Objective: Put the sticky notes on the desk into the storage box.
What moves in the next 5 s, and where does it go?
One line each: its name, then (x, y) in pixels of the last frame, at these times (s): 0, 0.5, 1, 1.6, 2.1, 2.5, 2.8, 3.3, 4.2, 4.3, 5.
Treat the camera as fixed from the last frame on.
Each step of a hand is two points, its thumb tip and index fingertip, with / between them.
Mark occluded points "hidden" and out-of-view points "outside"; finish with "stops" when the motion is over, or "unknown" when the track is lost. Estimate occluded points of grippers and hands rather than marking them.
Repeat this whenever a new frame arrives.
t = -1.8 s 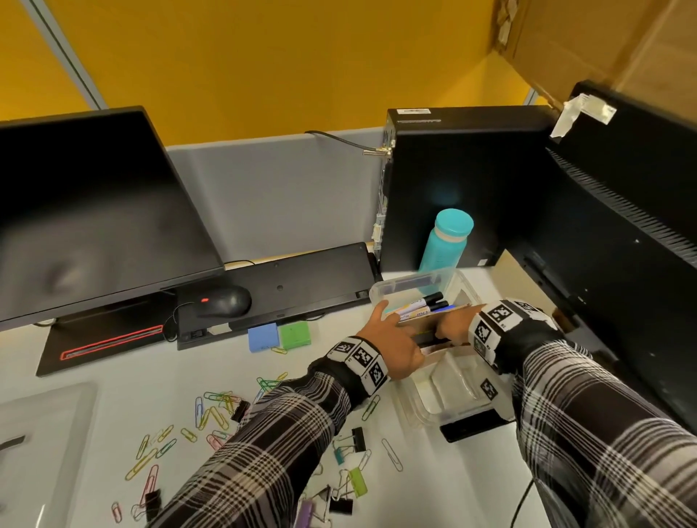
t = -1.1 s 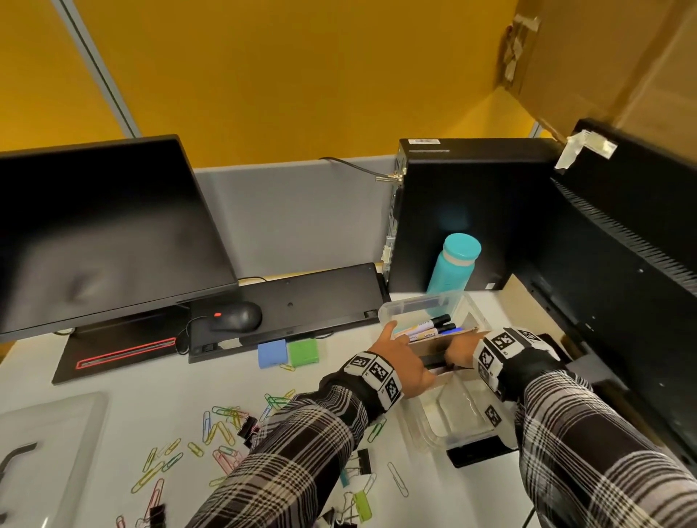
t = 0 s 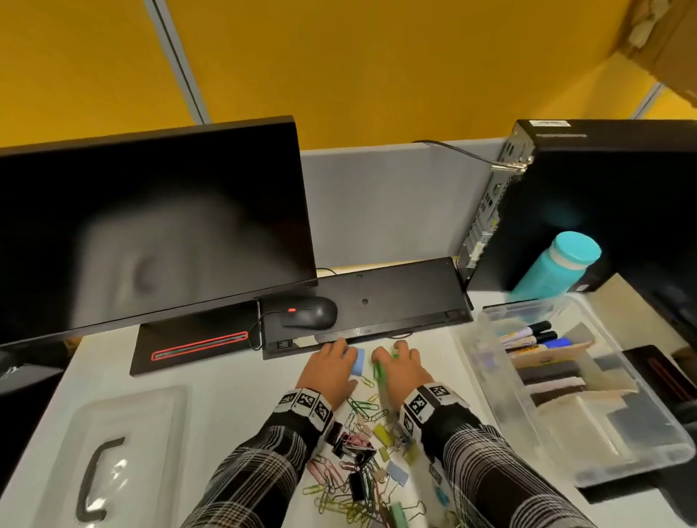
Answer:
green sponge eraser: (379, 368) (439, 328) (555, 374) (524, 381) (527, 386) (546, 397) stops
blue sponge eraser: (356, 361) (353, 370) (368, 366) (375, 376) (376, 377) (468, 346) (568, 348) (534, 377) (555, 387) stops
left hand: (354, 377)/(353, 350) (343, 380)/(349, 342) (374, 381)/(363, 339) (386, 388)/(371, 350) (386, 389)/(373, 350) (483, 369)/(471, 326) (573, 377)/(559, 321) (545, 410)/(511, 348) (397, 436)/(396, 421) (412, 473)/(404, 454) (412, 515)/(416, 477)
right hand: (393, 392)/(377, 358) (428, 347)/(440, 311) (554, 391)/(557, 358) (554, 368)/(547, 373) (524, 376)/(532, 379) (535, 333)/(529, 337) (551, 341)/(544, 340) (534, 366)/(542, 378) (464, 430)/(448, 419) (466, 462)/(446, 445) (466, 465)/(463, 455)

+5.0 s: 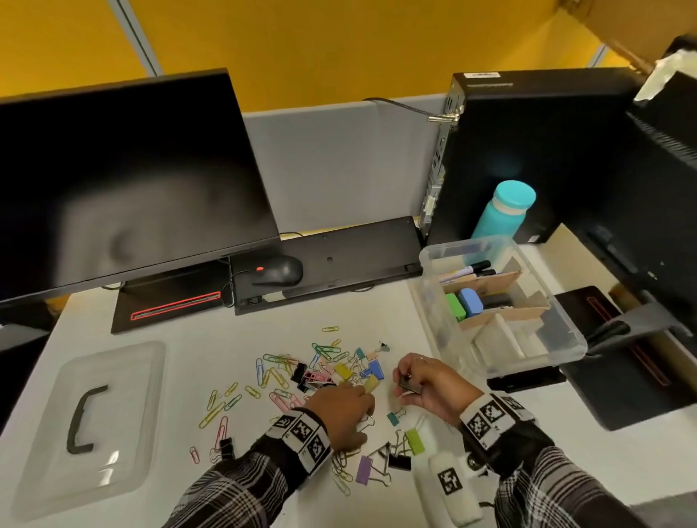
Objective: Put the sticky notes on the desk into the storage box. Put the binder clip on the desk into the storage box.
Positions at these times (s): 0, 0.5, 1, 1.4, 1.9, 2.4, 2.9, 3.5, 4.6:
lime green binder clip: (414, 441) (411, 435) (416, 401) hidden hidden hidden hidden hidden hidden
black binder clip: (400, 462) (400, 462) (400, 462) (400, 462) (389, 404) hidden hidden hidden hidden
left hand: (365, 433)/(371, 404) (358, 428)/(364, 408) (366, 435)/(379, 415) (365, 425)/(367, 420) (336, 387)/(344, 383) (331, 387)/(342, 386) (355, 377)/(365, 375) (464, 333)/(476, 329) (368, 477)/(379, 447)
right hand: (406, 383)/(404, 375) (410, 450)/(405, 419) (405, 394)/(402, 390) (401, 431)/(399, 428) (377, 414)/(379, 396) (465, 326)/(469, 330) (544, 320)/(554, 300) (520, 312)/(535, 291) (386, 412)/(381, 404)

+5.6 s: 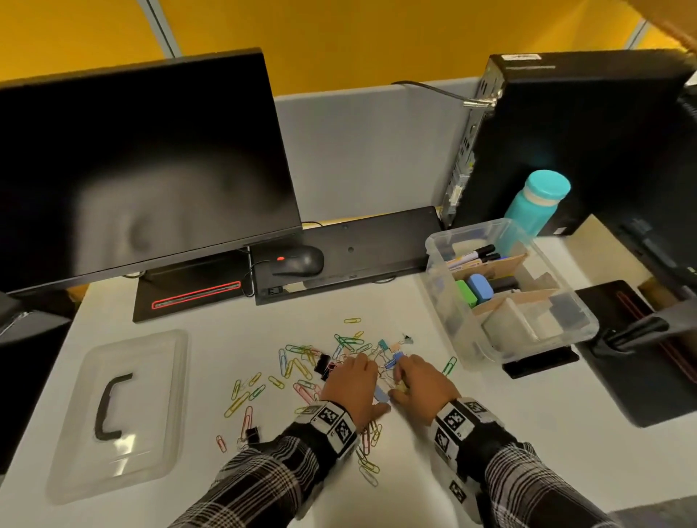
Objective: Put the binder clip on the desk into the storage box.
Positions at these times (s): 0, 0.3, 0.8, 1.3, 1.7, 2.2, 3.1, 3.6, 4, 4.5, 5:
pale blue binder clip: (380, 394) (378, 392) (373, 376) (469, 330) hidden hidden hidden hidden hidden hidden hidden
royal blue binder clip: (396, 358) (396, 358) (396, 358) (396, 358) (396, 358) (396, 358) (396, 358) (396, 358) (406, 363) (423, 356) (501, 293)
left hand: (389, 399)/(373, 372) (386, 395)/(372, 376) (386, 381)/(377, 365) (470, 338)/(463, 313) (503, 329)/(502, 312) (403, 355)/(403, 330) (367, 361)/(364, 331) (354, 353)/(358, 340) (382, 339)/(380, 328) (381, 350)/(384, 341) (367, 357)/(376, 342)
right hand: (392, 386)/(398, 379) (411, 338)/(418, 342) (486, 312)/(478, 318) (549, 311)/(558, 283) (552, 313)/(555, 285) (529, 306)/(532, 274) (416, 351)/(407, 349) (424, 333)/(425, 333) (413, 372)/(397, 351) (413, 361)/(420, 352) (481, 298)/(495, 286)

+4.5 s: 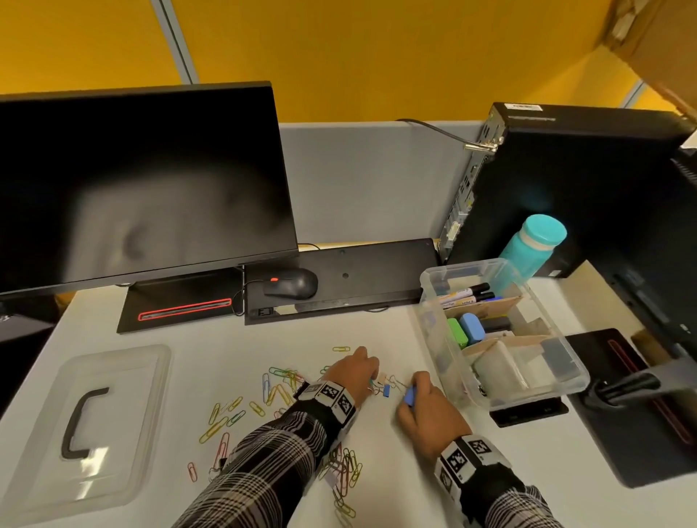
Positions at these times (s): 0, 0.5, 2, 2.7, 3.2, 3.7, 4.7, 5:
royal blue binder clip: (409, 396) (492, 343) hidden hidden hidden hidden hidden hidden
small yellow binder clip: hidden hidden hidden (346, 406) (346, 406) (348, 406) (351, 407) (380, 368)
left hand: (367, 383)/(372, 373) (353, 390)/(364, 373) (493, 373)/(504, 358) (343, 382)/(342, 362) (344, 377)/(344, 362) (345, 384)/(353, 360) (302, 374)/(306, 369) (340, 421)/(349, 401)
right hand: (400, 398)/(408, 389) (472, 341)/(486, 330) (549, 352)/(558, 327) (382, 391)/(376, 378) (391, 409)/(382, 392) (387, 408)/(381, 396) (351, 404)/(350, 399) (373, 369)/(380, 363)

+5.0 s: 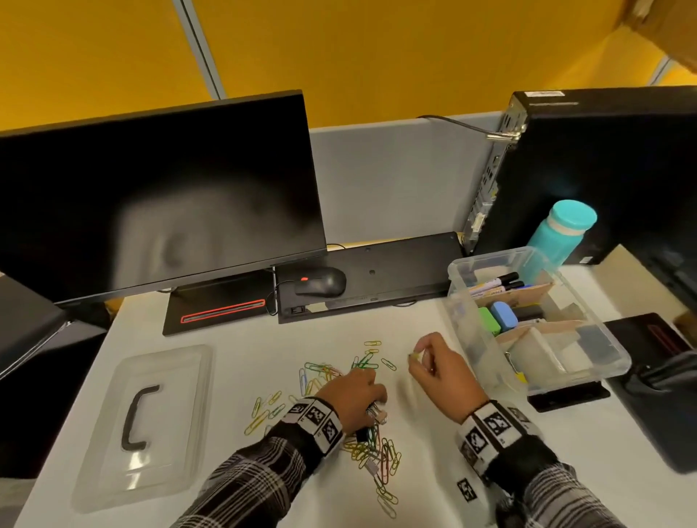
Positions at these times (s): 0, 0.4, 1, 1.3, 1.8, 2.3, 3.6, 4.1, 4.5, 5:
small yellow binder clip: (414, 357) (516, 326) hidden hidden hidden hidden hidden hidden hidden hidden
black binder clip: (371, 409) (377, 401) (379, 382) (447, 363) (495, 442) (495, 442) (429, 381) hidden hidden hidden
black binder clip: (342, 387) (342, 387) (342, 387) (342, 387) (342, 387) hidden (339, 388) (329, 377) (333, 378) (334, 371)
left hand: (377, 411)/(384, 392) (391, 408)/(391, 393) (382, 359)/(378, 362) (441, 342)/(439, 343) (534, 349)/(536, 337) (451, 330)/(465, 317) (346, 398)/(348, 374) (332, 381)/(332, 356) (339, 388)/(340, 360) (340, 382)/(341, 355)
right hand: (408, 359)/(414, 353) (506, 326)/(517, 320) (562, 323)/(554, 317) (586, 340)/(598, 316) (591, 343)/(602, 314) (555, 345)/(553, 314) (428, 372)/(424, 371) (371, 375)/(362, 363) (378, 373)/(382, 377) (398, 367)/(406, 376)

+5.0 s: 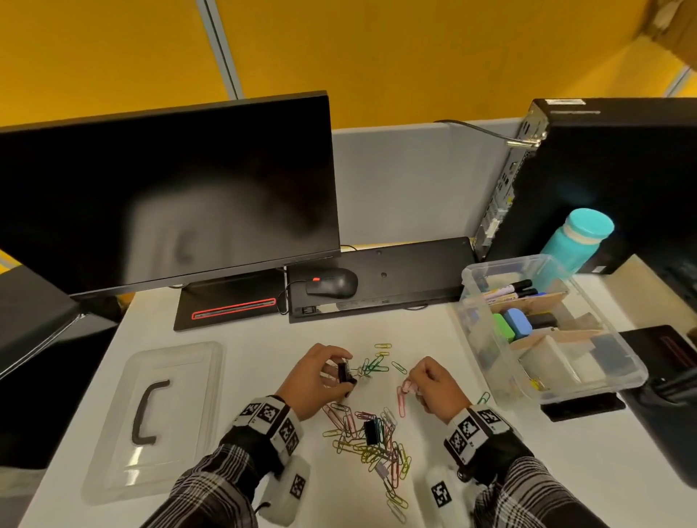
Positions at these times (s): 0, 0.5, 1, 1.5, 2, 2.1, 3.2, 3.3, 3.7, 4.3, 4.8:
black binder clip: hidden (400, 383) (412, 381) (423, 389) (437, 377) (474, 358) hidden hidden hidden hidden hidden
black binder clip: (345, 372) (347, 370) (348, 386) (347, 387) (350, 385) (351, 385) (500, 349) (535, 351) hidden hidden hidden
left hand: (352, 383)/(353, 356) (353, 381)/(356, 356) (350, 374)/(348, 348) (318, 370)/(320, 355) (345, 389)/(354, 369) (345, 391)/(355, 371) (502, 358)/(501, 332) (533, 361)/(537, 336) (534, 371)/(549, 357) (392, 378)/(401, 376) (372, 441)/(375, 415)
right hand: (410, 370)/(417, 380) (370, 379)/(369, 361) (385, 371)/(386, 376) (407, 387)/(406, 372) (415, 368)/(417, 376) (450, 340)/(449, 346) (581, 356)/(603, 327) (584, 355)/(603, 329) (587, 360)/(594, 335) (507, 376)/(498, 346) (384, 478)/(384, 475)

